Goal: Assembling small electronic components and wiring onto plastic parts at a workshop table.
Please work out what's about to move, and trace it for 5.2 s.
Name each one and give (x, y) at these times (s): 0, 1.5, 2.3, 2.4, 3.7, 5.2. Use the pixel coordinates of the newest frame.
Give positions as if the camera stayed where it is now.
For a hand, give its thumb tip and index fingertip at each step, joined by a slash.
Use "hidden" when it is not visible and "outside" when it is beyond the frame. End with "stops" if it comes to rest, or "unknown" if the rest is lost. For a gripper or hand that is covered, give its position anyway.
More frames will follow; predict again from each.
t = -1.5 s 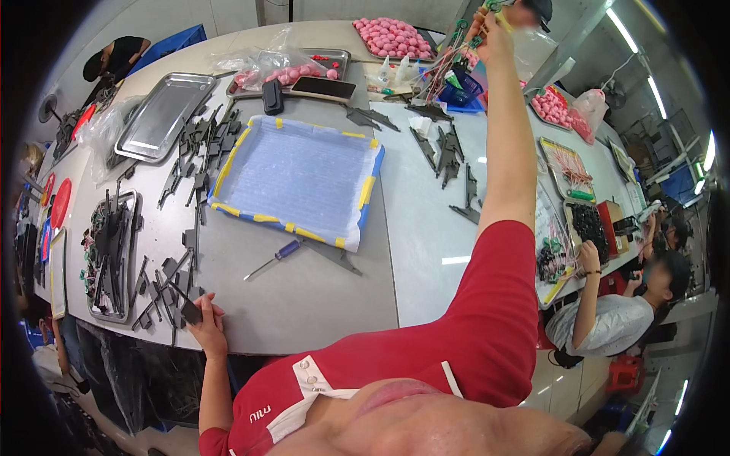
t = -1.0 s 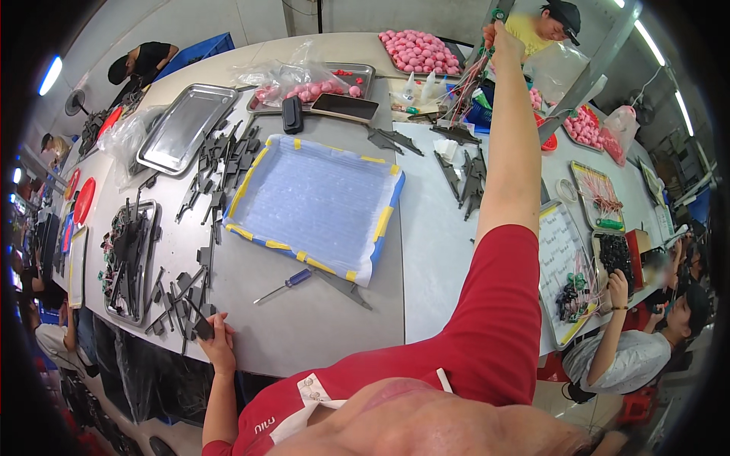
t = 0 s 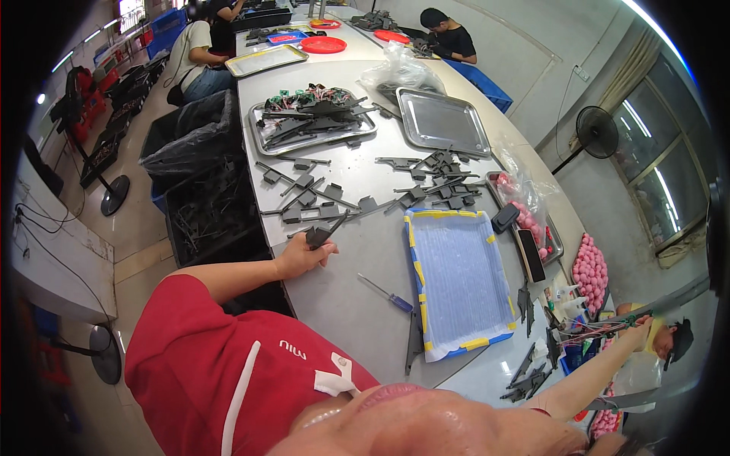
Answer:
right hand: (651, 317)/(646, 317) (656, 311)/(658, 322) (548, 313)/(489, 282) (548, 323)/(483, 291) (420, 345)/(416, 337) (251, 401)/(260, 386)

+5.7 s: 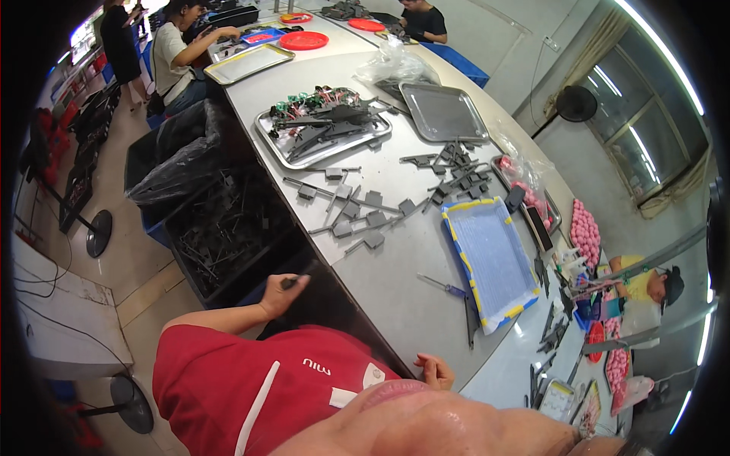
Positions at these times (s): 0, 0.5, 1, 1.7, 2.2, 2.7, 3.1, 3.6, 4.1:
black plastic rod with rectangular tab: (289, 283) (274, 297) (274, 264) (383, 309) (385, 300) (390, 239) (394, 253) (405, 260) (476, 289)
left hand: (305, 278)/(295, 291) (277, 301)/(281, 308) (278, 265)/(277, 267) (377, 310)/(391, 304) (374, 297)/(391, 292) (407, 252)/(409, 257) (404, 253)/(414, 263) (402, 235)/(429, 258) (477, 265)/(493, 283)
right hand: (427, 360)/(420, 358) (410, 393)/(400, 391) (409, 349)/(399, 349) (387, 284)/(377, 287) (403, 355)/(394, 355) (410, 418)/(404, 418) (456, 357)/(456, 351) (474, 317)/(474, 310) (565, 373)/(566, 373)

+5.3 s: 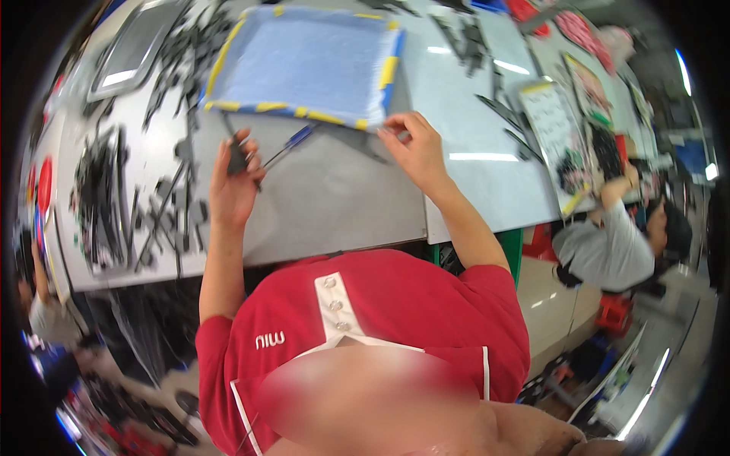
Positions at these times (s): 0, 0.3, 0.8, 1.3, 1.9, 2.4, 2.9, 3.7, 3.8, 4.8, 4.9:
black plastic rod with rectangular tab: (237, 155) (224, 148) (242, 127) (241, 115) (353, 79) (519, 145) (506, 122) (348, 187) (309, 194) (255, 166) (261, 168)
blue tray with yellow tape: (306, 64) (306, 64) (308, 58) (302, 52) (446, 63) (550, 147) stops
paper-lined metal tray of wired components: (559, 142) (559, 142) (559, 142) (551, 136) (598, 137) (620, 134) (602, 133) (346, 71) (320, 72) (297, 62) (297, 62)
left hand: (223, 147)/(246, 131) (233, 133)/(241, 126) (237, 96)/(242, 101) (241, 86)/(238, 90) (365, 58)/(360, 56) (532, 132)/(526, 131) (523, 110)/(519, 115) (368, 193)/(371, 190) (327, 195)/(334, 188) (271, 158)/(275, 148) (275, 159)/(279, 148)
right hand: (381, 134)/(385, 119) (489, 119)/(491, 107) (567, 204)/(567, 205) (558, 192)/(556, 193) (599, 198)/(597, 198) (615, 206)/(613, 204) (609, 200)/(606, 195) (452, 103)/(449, 105) (424, 94)/(421, 97) (441, 139)/(443, 128) (395, 144)/(397, 132)

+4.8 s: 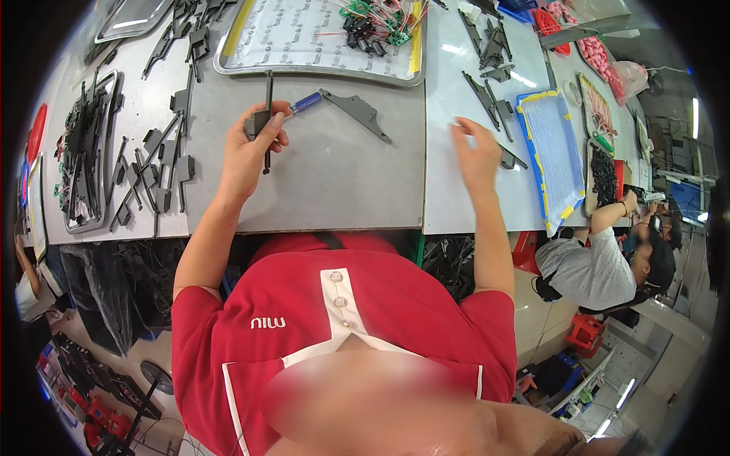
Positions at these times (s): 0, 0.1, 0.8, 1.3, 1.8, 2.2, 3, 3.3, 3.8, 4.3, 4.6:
black plastic rod with rectangular tab: (261, 122) (266, 125) (253, 87) (242, 82) (278, 95) (289, 104) (246, 85) (264, 88) (311, 121) (285, 88) (376, 81)
blue-handled screwdriver: (294, 108) (294, 108) (294, 108) (303, 119) (415, 35) (407, 36) (382, 74) (346, 150) (399, 89) (410, 95) (393, 102)
flat triangular dark plastic piece: (359, 112) (359, 112) (378, 109) (369, 106) stops
small circuit board with red wires and motor: hidden hidden hidden hidden hidden (395, 37) (349, 60) (321, 134) (318, 179) (311, 193) (302, 206)
left hand: (280, 116)/(286, 107) (284, 117)/(289, 108) (256, 67)/(283, 65) (218, 60)/(264, 50) (260, 69)/(290, 58) (275, 77)/(302, 66) (257, 65)/(265, 66) (287, 79)/(285, 75) (334, 129)/(331, 123) (308, 88)/(307, 72) (392, 47)/(407, 53)
right hand: (454, 133)/(459, 122) (409, 127)/(412, 117) (392, 124)/(396, 98) (319, 127)/(312, 110) (395, 44)/(412, 37) (396, 44)/(412, 36) (361, 77)/(358, 51) (333, 147)/(325, 127) (398, 57)/(366, 61) (384, 81)/(378, 79) (359, 116)/(355, 111)

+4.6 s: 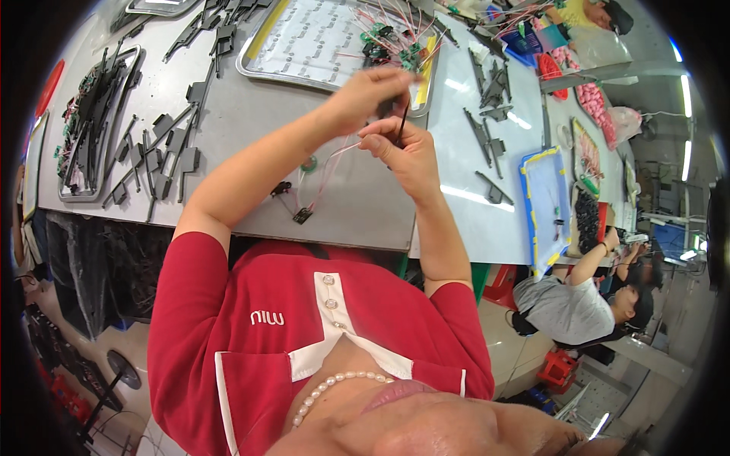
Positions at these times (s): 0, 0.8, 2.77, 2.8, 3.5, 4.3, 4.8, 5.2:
black plastic rod with rectangular tab: (387, 107) (344, 167) (341, 151) stops
blue-handled screwdriver: (401, 129) (402, 118) (391, 129) (391, 129) (387, 129) stops
small circuit board with red wires and motor: (302, 214) (297, 214) (280, 215) stops
left hand: (407, 78)/(418, 85) (365, 132)/(381, 146) (362, 145)/(367, 144) stops
right hand: (368, 137)/(365, 132) (382, 126)/(383, 126) (374, 134)/(379, 134) (374, 134)/(379, 134) (374, 132)/(374, 133) (373, 133)/(368, 132) (366, 133)/(364, 133) (364, 135)/(364, 134)

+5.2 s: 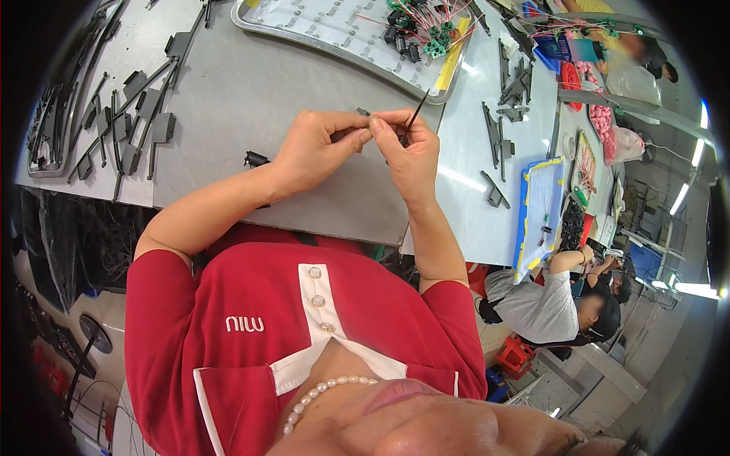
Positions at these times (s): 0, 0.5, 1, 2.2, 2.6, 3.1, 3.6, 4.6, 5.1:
black plastic rod with rectangular tab: (341, 136) (339, 131) (338, 131) (341, 133) (333, 125) (331, 126) (328, 126) (326, 129) (321, 127)
blue-handled screwdriver: (408, 127) (413, 127) (410, 126) (416, 130) (399, 128) (388, 119) (387, 121) (384, 125) (381, 124)
right hand: (376, 119)/(374, 117) (386, 121)/(375, 113) (381, 122)/(371, 113) (385, 127)/(376, 116) (396, 127)/(377, 107) (396, 130)/(384, 98) (401, 137)/(383, 101) (401, 142)/(378, 104) (395, 139)/(380, 100)

